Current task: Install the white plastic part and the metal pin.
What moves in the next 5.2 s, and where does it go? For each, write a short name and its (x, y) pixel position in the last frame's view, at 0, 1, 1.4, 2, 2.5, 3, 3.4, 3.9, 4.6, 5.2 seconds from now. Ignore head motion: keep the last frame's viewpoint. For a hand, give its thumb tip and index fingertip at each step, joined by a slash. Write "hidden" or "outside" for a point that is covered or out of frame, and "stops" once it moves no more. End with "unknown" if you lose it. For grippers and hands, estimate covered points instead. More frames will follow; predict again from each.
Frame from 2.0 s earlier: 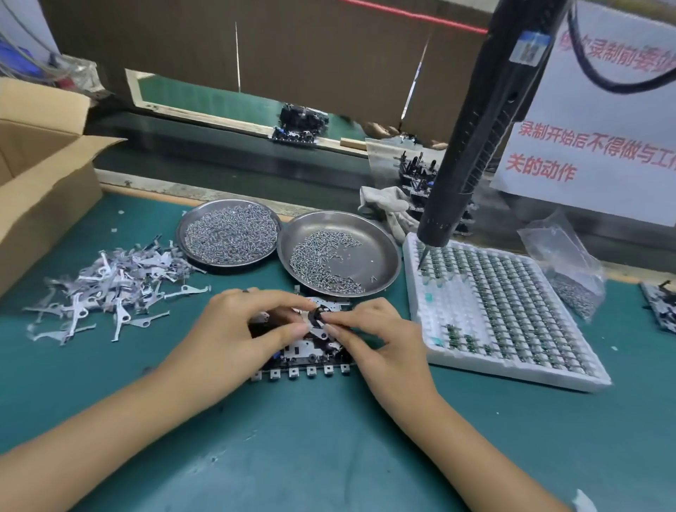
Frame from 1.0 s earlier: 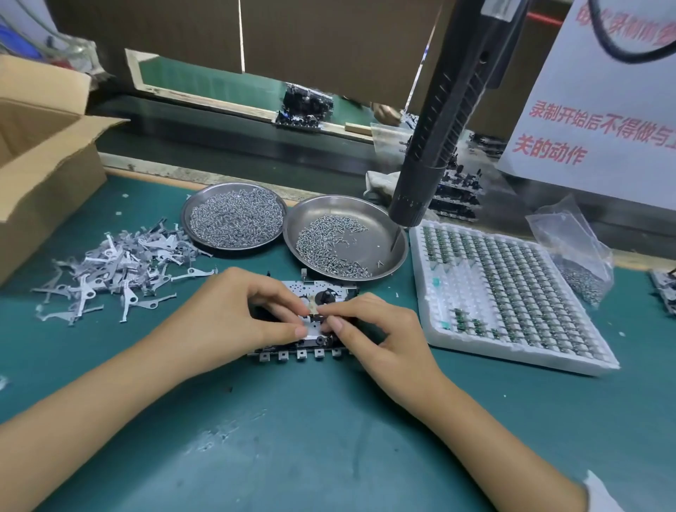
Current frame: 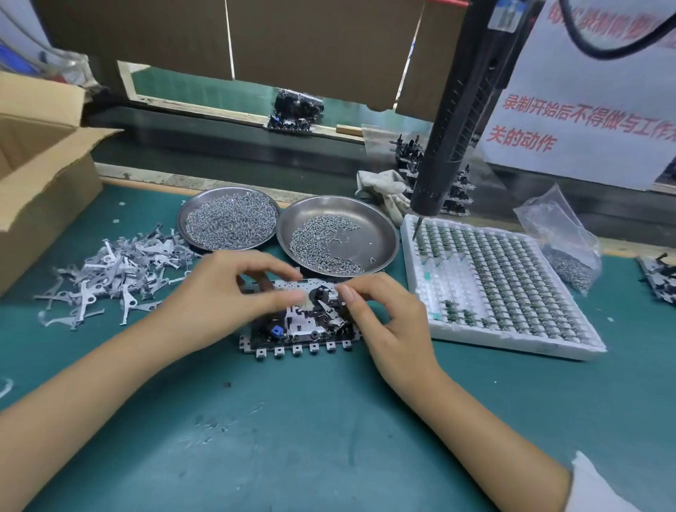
small green and silver component: hidden hidden hidden hidden hidden hidden hidden hidden (437, 251) (339, 270)
left hand: (304, 297)/(304, 282) (242, 217)/(241, 220) (248, 212)/(248, 215) (305, 248)/(306, 240) (326, 263)/(329, 250) (335, 275)/(336, 260) (340, 281)/(351, 247) (319, 249)/(322, 239) (327, 262)/(328, 245) (332, 270)/(338, 253)
right hand: (344, 289)/(336, 296) (336, 284)/(328, 282) (338, 256)/(337, 256) (342, 248)/(341, 257) (337, 264)/(327, 254) (339, 275)/(326, 267) (343, 283)/(330, 286) (442, 260)/(426, 242) (456, 249)/(440, 254) (347, 277)/(340, 261)

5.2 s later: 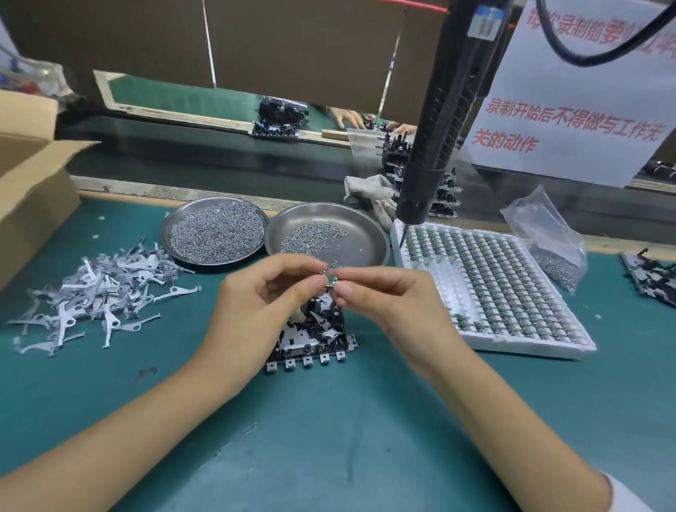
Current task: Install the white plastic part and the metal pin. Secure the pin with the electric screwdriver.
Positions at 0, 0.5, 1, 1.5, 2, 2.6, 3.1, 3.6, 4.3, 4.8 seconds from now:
black electric screwdriver: (450, 84) (450, 84) (450, 84) (450, 84) (450, 84) (450, 84) (395, 106) (374, 160) (379, 156) (413, 140)
small green and silver component: (331, 282) (332, 281) (320, 289) (291, 339) (285, 340) (297, 341) (298, 340) (288, 344) stops
left hand: (324, 282)/(329, 265) (331, 289)/(338, 275) (330, 294)/(327, 263) (267, 296)/(284, 294) (281, 330)/(294, 317) (298, 356)/(303, 329) (299, 356)/(304, 334) (297, 355)/(299, 337) (296, 354)/(297, 337) (298, 355)/(301, 333)
right hand: (339, 289)/(332, 272) (337, 284)/(333, 268) (327, 296)/(322, 273) (297, 345)/(292, 340) (298, 350)/(290, 345) (343, 286)/(336, 260) (335, 135)/(366, 122) (303, 203)/(330, 204) (300, 210)/(327, 205) (326, 198)/(349, 200)

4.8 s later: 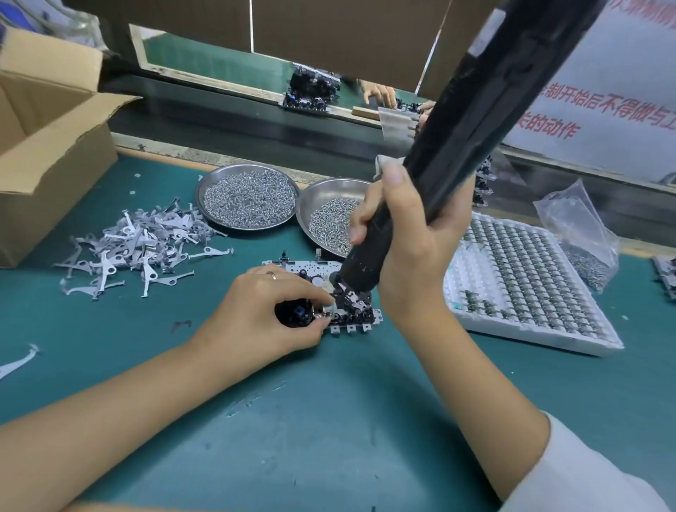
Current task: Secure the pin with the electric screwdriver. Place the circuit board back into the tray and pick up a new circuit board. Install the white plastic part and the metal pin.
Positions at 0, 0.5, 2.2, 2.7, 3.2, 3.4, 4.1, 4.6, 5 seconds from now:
black electric screwdriver: (465, 116) (422, 115) (484, 68) stops
black and silver mechanism board: hidden hidden (477, 128) (446, 112) (416, 96) (374, 147) (331, 306) stops
white plastic lever: hidden hidden hidden hidden hidden hidden hidden (355, 281) (344, 298)
left hand: (326, 323)/(332, 302) (331, 310)/(327, 260) (358, 191)/(363, 176) unknown
right hand: (380, 164)/(401, 169) (360, 194)/(394, 159) (365, 279)/(356, 245) (374, 269)/(374, 238) (388, 256)/(399, 215) (408, 243)/(444, 198) (322, 340)/(324, 296) (364, 282)/(345, 259) (351, 295)/(341, 285)

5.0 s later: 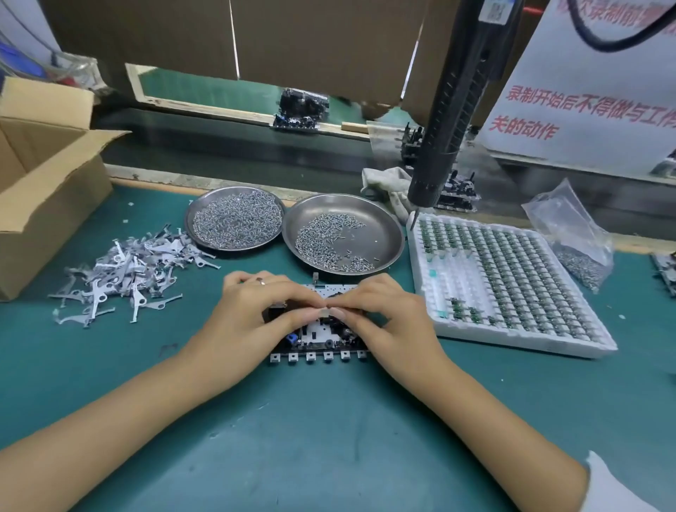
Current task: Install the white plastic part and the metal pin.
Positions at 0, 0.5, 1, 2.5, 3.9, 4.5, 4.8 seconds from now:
white plastic lever: (325, 314) (319, 327) (317, 330) (317, 334) hidden (348, 318) (348, 318)
left hand: (328, 310)/(332, 309) (317, 327)/(317, 325) (313, 332)/(313, 315) (318, 334)/(321, 307) (320, 336)/(332, 293) (253, 226)/(253, 211) (250, 222)/(250, 224)
right hand: (333, 310)/(323, 300) (332, 324)/(320, 314) (326, 337)/(318, 321) (344, 338)/(325, 335) (347, 311)/(343, 320) (358, 298)/(346, 285) (365, 279)/(352, 268)

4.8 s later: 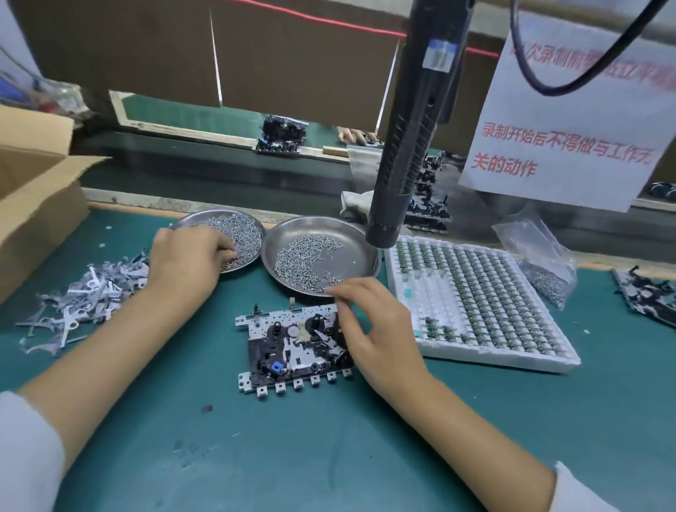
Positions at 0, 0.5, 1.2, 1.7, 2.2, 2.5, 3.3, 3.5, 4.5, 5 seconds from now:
small green and silver component: hidden hidden hidden hidden hidden hidden hidden (431, 262) (331, 294) (326, 297)
left hand: (230, 244)/(230, 246) (242, 240)/(247, 235) (326, 292)/(320, 261) (330, 299)/(325, 265) (330, 305)/(329, 272) (328, 306)/(328, 268) (309, 279)/(312, 266) (308, 280)/(311, 266) (328, 300)/(333, 288) (331, 304)/(333, 271)
right hand: (341, 301)/(328, 290) (341, 279)/(334, 281) (338, 283)/(337, 260) (331, 293)/(330, 273) (335, 297)/(326, 280) (332, 295)/(320, 279) (454, 262)/(424, 254) (455, 256)/(432, 253) (336, 299)/(332, 284) (332, 305)/(324, 290)

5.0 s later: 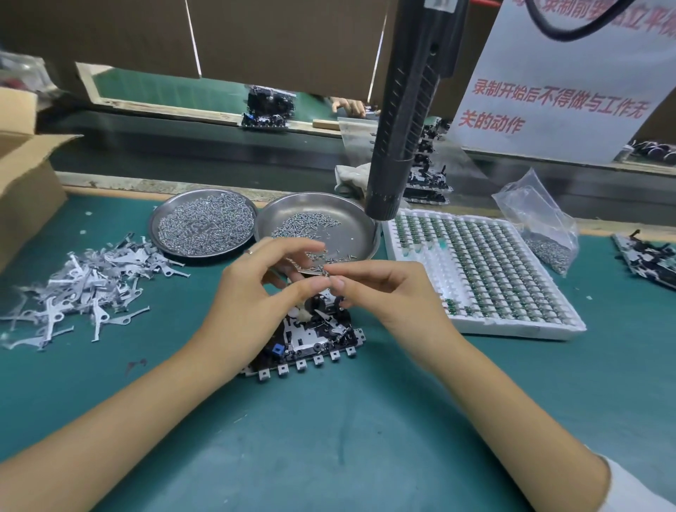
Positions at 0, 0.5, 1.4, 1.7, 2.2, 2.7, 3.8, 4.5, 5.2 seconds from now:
small green and silver component: (326, 274) (305, 321) hidden hidden hidden hidden (316, 285) (313, 297) (297, 341)
left hand: (332, 282)/(332, 246) (289, 297)/(300, 277) (318, 331)/(314, 331) (316, 328)/(305, 332) (316, 318)/(305, 327) (322, 311)/(320, 311) (320, 291)/(298, 230) (317, 305)/(315, 268) (291, 299)/(297, 309)
right hand: (332, 283)/(323, 268) (316, 329)/(305, 316) (333, 299)/(327, 291) (339, 289)/(335, 280) (341, 289)/(336, 278) (336, 289)/(333, 279) (323, 296)/(322, 286) (318, 309)/(314, 299) (306, 348)/(298, 344)

